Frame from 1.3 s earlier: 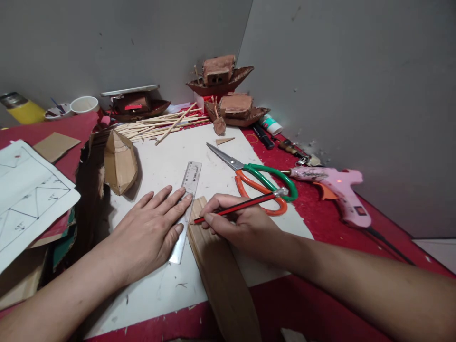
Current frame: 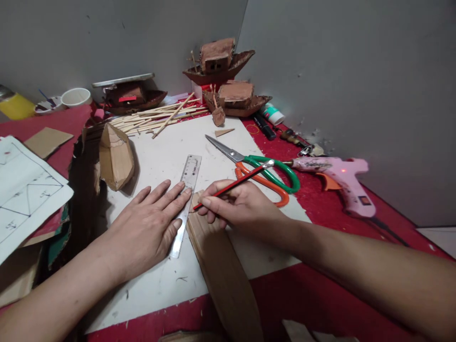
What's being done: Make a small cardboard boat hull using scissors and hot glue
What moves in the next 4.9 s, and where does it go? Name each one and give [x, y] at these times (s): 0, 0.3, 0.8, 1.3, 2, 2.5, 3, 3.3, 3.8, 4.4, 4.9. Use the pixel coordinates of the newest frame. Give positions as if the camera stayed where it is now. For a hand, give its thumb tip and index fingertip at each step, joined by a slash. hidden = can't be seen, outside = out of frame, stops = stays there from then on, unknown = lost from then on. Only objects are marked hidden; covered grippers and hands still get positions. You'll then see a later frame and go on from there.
long pointed cardboard piece: [222, 268] [222, 268] [222, 268] [222, 268] [234, 339] hidden hidden hidden hidden hidden hidden
red pencil: [232, 186] [236, 183] [249, 176] [213, 208] [225, 185] [198, 206] stops
metal ruler: [184, 207] [184, 207] [183, 206] [167, 199] [157, 184] stops
green and orange scissors: [249, 165] [249, 165] [249, 165] [249, 165] [249, 165] [249, 165] [237, 165] [244, 186] [228, 272] [217, 283] [220, 297]
right hand: [200, 202]/[202, 209] [201, 194]/[203, 201] [209, 180]/[209, 189] [209, 203]/[195, 183] [218, 190]/[224, 162] [222, 194]/[196, 174] [247, 182]/[246, 169] [257, 205]/[258, 193] unknown

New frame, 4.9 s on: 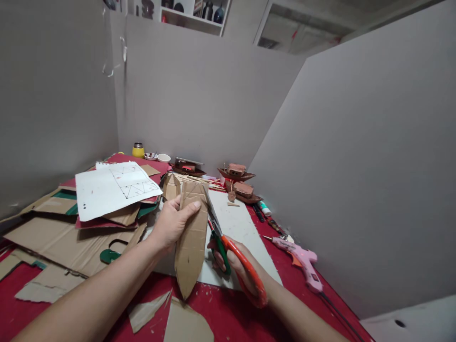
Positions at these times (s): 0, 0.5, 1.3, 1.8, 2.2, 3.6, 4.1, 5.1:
long pointed cardboard piece: [191, 239] [193, 242] [191, 250] [194, 257] [194, 259] [194, 228] [196, 187] [179, 175]
green and orange scissors: [226, 245] [226, 246] [223, 248] [223, 247] [225, 248] [271, 219] [257, 230] [224, 250]
left hand: [205, 203]/[203, 200] [206, 206]/[204, 203] [201, 196]/[200, 200] [205, 204]/[205, 209] [206, 204]/[204, 211] [218, 219]/[215, 230] [221, 218]/[220, 226] [207, 200]/[205, 208]
right hand: [225, 251]/[211, 252] [220, 247]/[219, 262] [215, 250]/[222, 270] [215, 248]/[225, 265] [216, 249]/[225, 267] [247, 223]/[249, 222] [234, 238]/[238, 238] [219, 261]/[216, 262]

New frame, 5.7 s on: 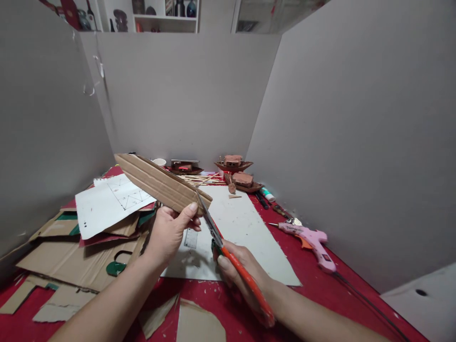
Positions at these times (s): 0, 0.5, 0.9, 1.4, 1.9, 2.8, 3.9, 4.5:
long pointed cardboard piece: [164, 185] [160, 185] [168, 189] [168, 190] [173, 194] [173, 190] [177, 196] [179, 198]
left hand: [198, 204]/[199, 213] [188, 195]/[190, 196] [196, 203]/[196, 210] [191, 200]/[192, 196] [196, 204]/[198, 202] [196, 203]/[195, 202] [194, 203]/[192, 190] [198, 205]/[194, 190]
right hand: [216, 257]/[224, 267] [215, 257]/[229, 271] [218, 253]/[227, 266] [216, 254]/[226, 268] [218, 250]/[228, 268] [214, 254]/[230, 263] [215, 251]/[229, 252] [216, 250]/[231, 257]

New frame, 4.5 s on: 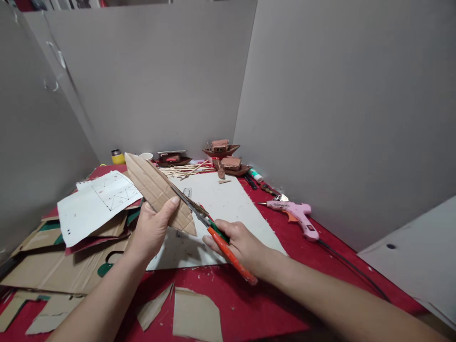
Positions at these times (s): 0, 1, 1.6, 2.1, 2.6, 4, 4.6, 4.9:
long pointed cardboard piece: [160, 193] [161, 197] [176, 208] [183, 222] [183, 222] [159, 198] [147, 195] [144, 196]
green and orange scissors: [212, 230] [211, 227] [208, 226] [208, 229] [207, 229] [226, 205] stops
left hand: [179, 198]/[176, 183] [170, 192]/[167, 182] [185, 203]/[184, 195] [178, 197]/[176, 193] [181, 198]/[177, 193] [148, 185]/[146, 183] [138, 180]/[133, 180] [132, 177]/[128, 183]
right hand: [204, 239]/[219, 243] [203, 239]/[219, 242] [206, 236]/[210, 236] [206, 239]/[208, 237] [204, 239]/[211, 246] [229, 204]/[234, 204] [199, 214]/[194, 216] [218, 216]/[211, 215]

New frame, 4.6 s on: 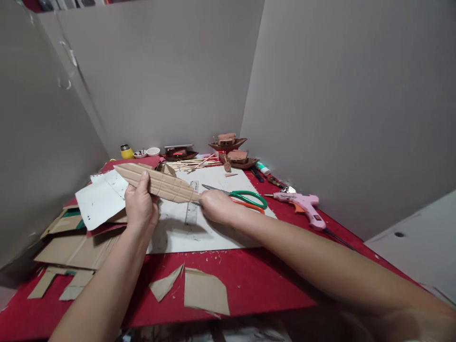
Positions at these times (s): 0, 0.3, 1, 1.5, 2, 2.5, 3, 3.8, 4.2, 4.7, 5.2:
long pointed cardboard piece: [158, 183] [155, 184] [116, 177] [153, 193] [189, 198] [203, 214] [215, 233] [227, 245] [224, 249] [222, 250] [221, 246]
squarish cardboard scrap: [206, 291] [206, 291] [208, 302] hidden hidden hidden hidden hidden hidden hidden hidden
left hand: [150, 169]/[145, 170] [145, 167]/[141, 172] [94, 152]/[97, 158] [147, 167]/[143, 171] [179, 173]/[176, 173] [198, 198]/[199, 200] [204, 207]/[206, 219] [210, 211]/[212, 216] [208, 214]/[213, 210] [207, 214]/[213, 211] [205, 225]/[215, 217]
right hand: [206, 203]/[201, 206] [225, 205]/[218, 205] outside/[141, 313] [215, 301]/[208, 302] [228, 232]/[209, 217] [211, 219]/[209, 225] [209, 212]/[208, 223] [210, 214]/[214, 225] [212, 219]/[224, 227] [209, 215]/[223, 230] [207, 221]/[213, 236]

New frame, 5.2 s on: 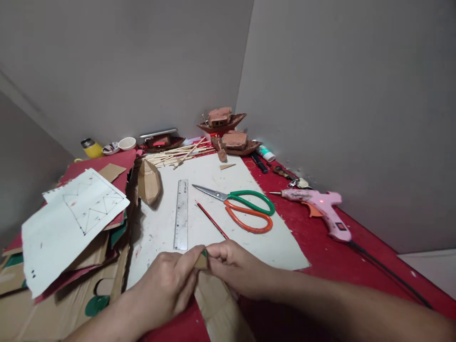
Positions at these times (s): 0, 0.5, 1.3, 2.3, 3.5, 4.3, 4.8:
long pointed cardboard piece: [219, 306] [221, 307] [208, 278] [239, 289] [210, 274] [228, 248] [223, 264]
left hand: [195, 269]/[208, 251] [196, 252]/[198, 268] [208, 269]/[210, 286] [162, 244]/[164, 227] [197, 258]/[208, 245] [192, 317]/outside unknown
right hand: [197, 263]/[208, 279] [202, 269]/[202, 279] [204, 260]/[208, 270] [248, 261]/[230, 256] [228, 267]/[206, 260] [234, 208]/[236, 223] [219, 229]/[217, 232]

